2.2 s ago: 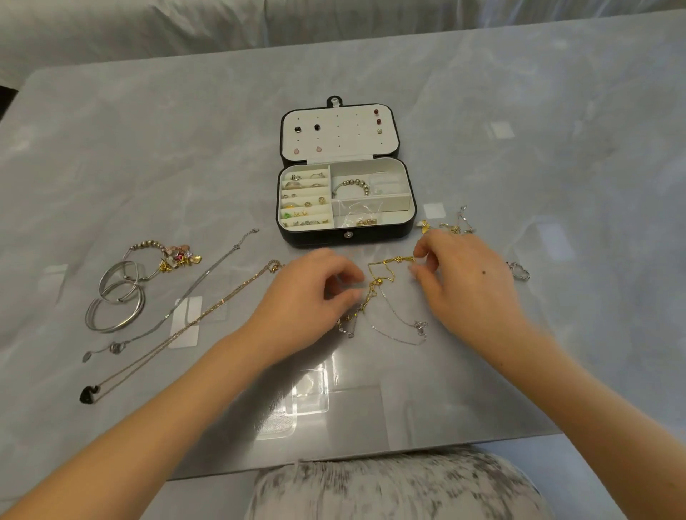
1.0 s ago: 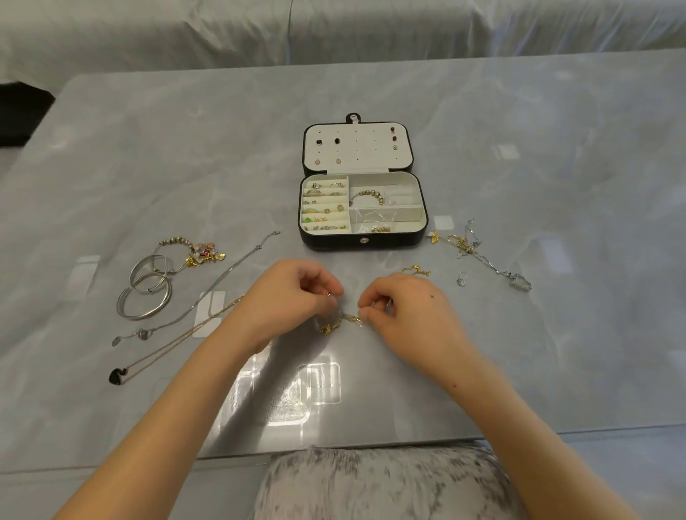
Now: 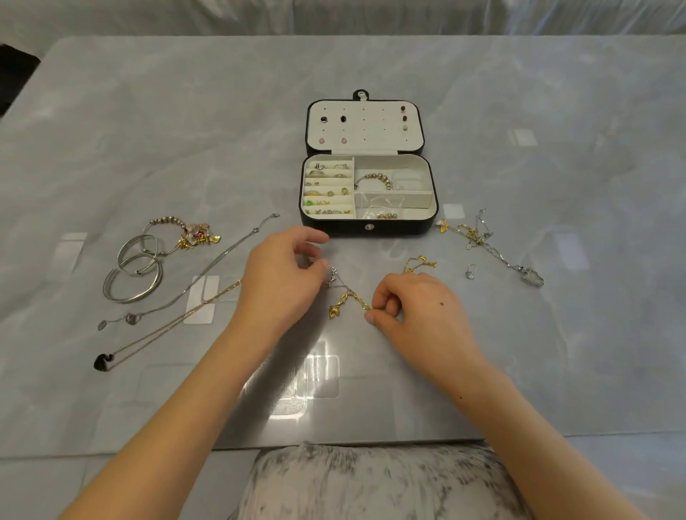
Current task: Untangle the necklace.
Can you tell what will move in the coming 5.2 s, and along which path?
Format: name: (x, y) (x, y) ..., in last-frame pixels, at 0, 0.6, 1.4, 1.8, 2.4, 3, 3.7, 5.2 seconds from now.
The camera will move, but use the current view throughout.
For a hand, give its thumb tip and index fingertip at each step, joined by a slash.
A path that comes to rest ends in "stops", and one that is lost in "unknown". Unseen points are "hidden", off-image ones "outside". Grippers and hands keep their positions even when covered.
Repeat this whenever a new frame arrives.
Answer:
tangled gold and silver chains: (354, 296) (351, 319) (339, 319) (339, 319) (346, 331) (351, 329) (345, 340) (342, 331)
left hand: (325, 258)/(333, 237) (322, 322)/(331, 307) (329, 324)/(330, 321) (329, 323)/(327, 325) (328, 332)/(330, 327) (330, 331)/(328, 333) (342, 321)/(340, 323) (336, 315)/(339, 321)
right hand: (364, 304)/(373, 304) (367, 312)/(377, 322) (326, 303)/(322, 286) (355, 315)/(357, 315) (355, 319)/(355, 315) (348, 352)/(364, 356) (339, 314)/(341, 319) (345, 324)/(341, 334)

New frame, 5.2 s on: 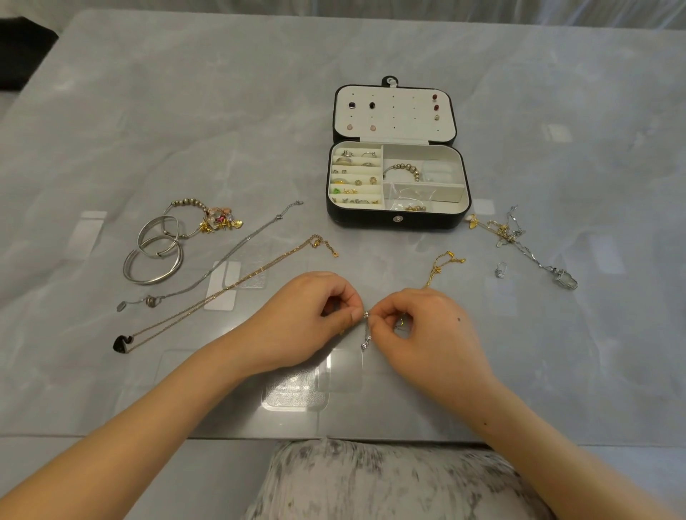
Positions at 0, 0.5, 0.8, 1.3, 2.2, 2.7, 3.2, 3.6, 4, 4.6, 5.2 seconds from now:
tangled gold and silver chains: (367, 325) (366, 323) (363, 325) (360, 322) (362, 324) (364, 320) (365, 323) (365, 323) (365, 322) (367, 319) (366, 310)

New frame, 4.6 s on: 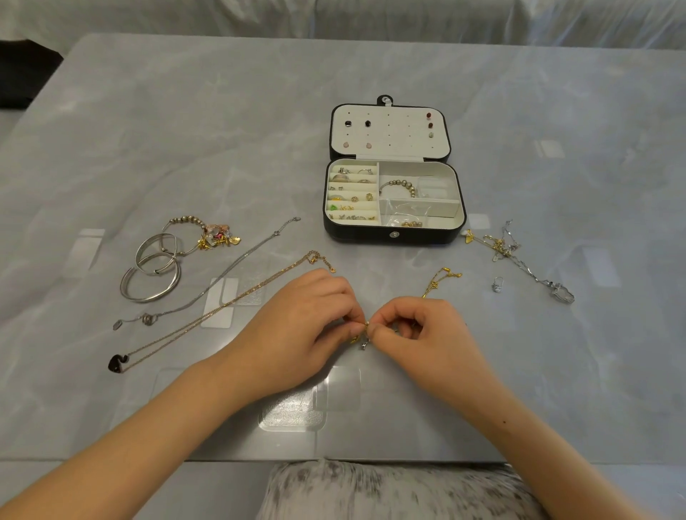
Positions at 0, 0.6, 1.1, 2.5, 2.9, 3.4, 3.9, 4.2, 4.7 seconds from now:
tangled gold and silver chains: (364, 336) (364, 326) (370, 320) (373, 311) (366, 315) (371, 313) (369, 311) (363, 309) (376, 306)
left hand: (365, 323)/(359, 329) (356, 320)/(351, 326) (373, 326)/(372, 308) (374, 292)/(377, 317) (376, 290)/(372, 325) (371, 311)/(379, 319) (363, 308)/(377, 314) (358, 307)/(369, 317) (362, 292)/(366, 275)
right hand: (367, 329)/(368, 340) (373, 328)/(372, 339) (378, 320)/(370, 330) (379, 301)/(368, 299) (373, 309)/(368, 314) (385, 298)/(376, 293) (384, 294)/(374, 288) (372, 292)/(370, 294) (378, 297)/(373, 301)

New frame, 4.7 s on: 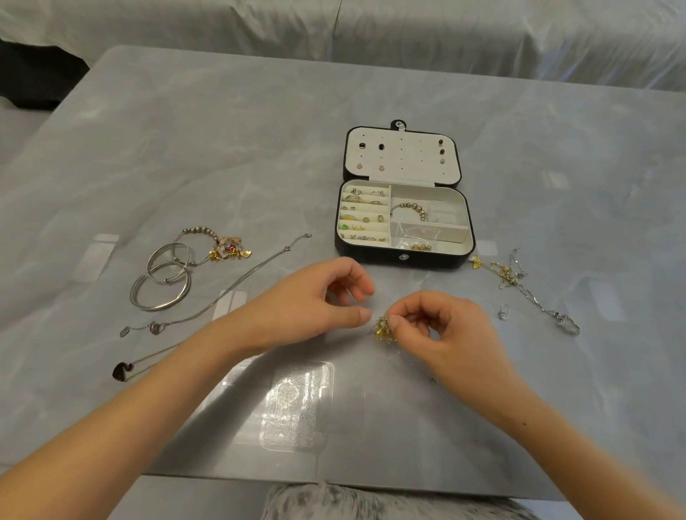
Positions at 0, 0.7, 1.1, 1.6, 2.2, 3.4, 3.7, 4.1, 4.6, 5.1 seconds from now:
tangled gold and silver chains: (385, 329) (378, 324) (374, 325) (374, 328) (368, 336) (373, 323) (375, 322) (372, 323) (371, 322) (370, 314)
left hand: (371, 313)/(376, 296) (374, 310)/(378, 318) (367, 316)/(372, 322) (364, 320)/(363, 322) (358, 309)/(363, 318) (361, 306)/(367, 316) (364, 313)/(368, 321) (366, 309)/(371, 321) (370, 318)/(365, 325) (373, 297)/(375, 309)
right hand: (387, 320)/(382, 324) (384, 311)/(382, 319) (382, 317)/(381, 322) (385, 319)/(382, 326) (379, 324)/(369, 308) (379, 311)/(363, 303) (378, 306)/(366, 297) (375, 307)/(370, 313) (378, 316)/(373, 323) (378, 303)/(370, 306)

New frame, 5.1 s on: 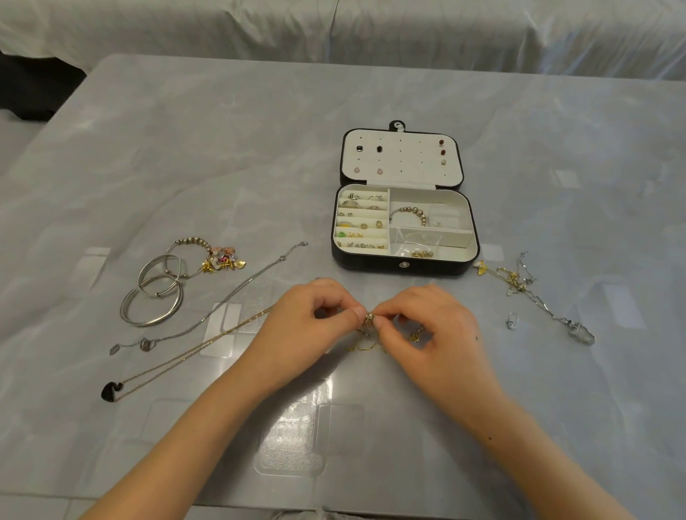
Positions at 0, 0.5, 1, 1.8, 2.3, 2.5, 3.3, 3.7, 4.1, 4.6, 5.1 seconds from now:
left hand: (371, 308)/(373, 321) (375, 321)/(373, 328) (370, 315)/(375, 317) (372, 333)/(372, 337) (370, 322)/(370, 327) (368, 316)/(369, 319) (364, 304)/(363, 309) (362, 307)/(362, 311) (366, 314)/(362, 311) (372, 324)/(369, 309) (356, 316)/(375, 312)
right hand: (377, 316)/(369, 318) (378, 316)/(375, 313) (375, 319)/(375, 323) (377, 336)/(373, 338) (381, 332)/(379, 332) (386, 330)/(384, 331) (376, 317)/(372, 317) (375, 318)/(366, 303) (375, 316)/(371, 321) stops

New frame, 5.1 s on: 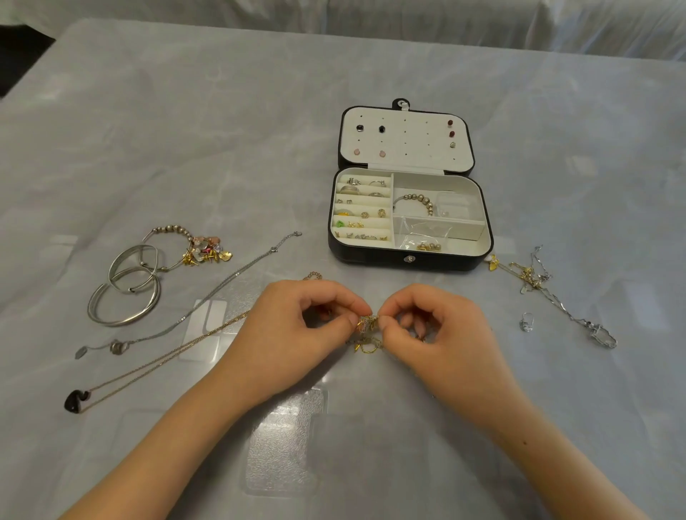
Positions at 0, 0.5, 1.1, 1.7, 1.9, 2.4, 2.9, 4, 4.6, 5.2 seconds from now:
left hand: (356, 318)/(377, 314) (371, 319)/(377, 318) (377, 319)/(386, 320) (369, 317)/(375, 321) (369, 317)/(377, 320) (370, 323)/(377, 324) (373, 332)/(375, 327) (371, 320)/(368, 299) (365, 327)/(374, 324) (364, 322)/(367, 323)
right hand: (375, 323)/(376, 329) (375, 321)/(374, 326) (379, 318)/(376, 321) (379, 321)/(379, 327) (374, 318)/(373, 329) (373, 326)/(375, 334) (368, 326)/(368, 339) (373, 319)/(360, 305) (370, 319)/(365, 322) (379, 319)/(375, 320)

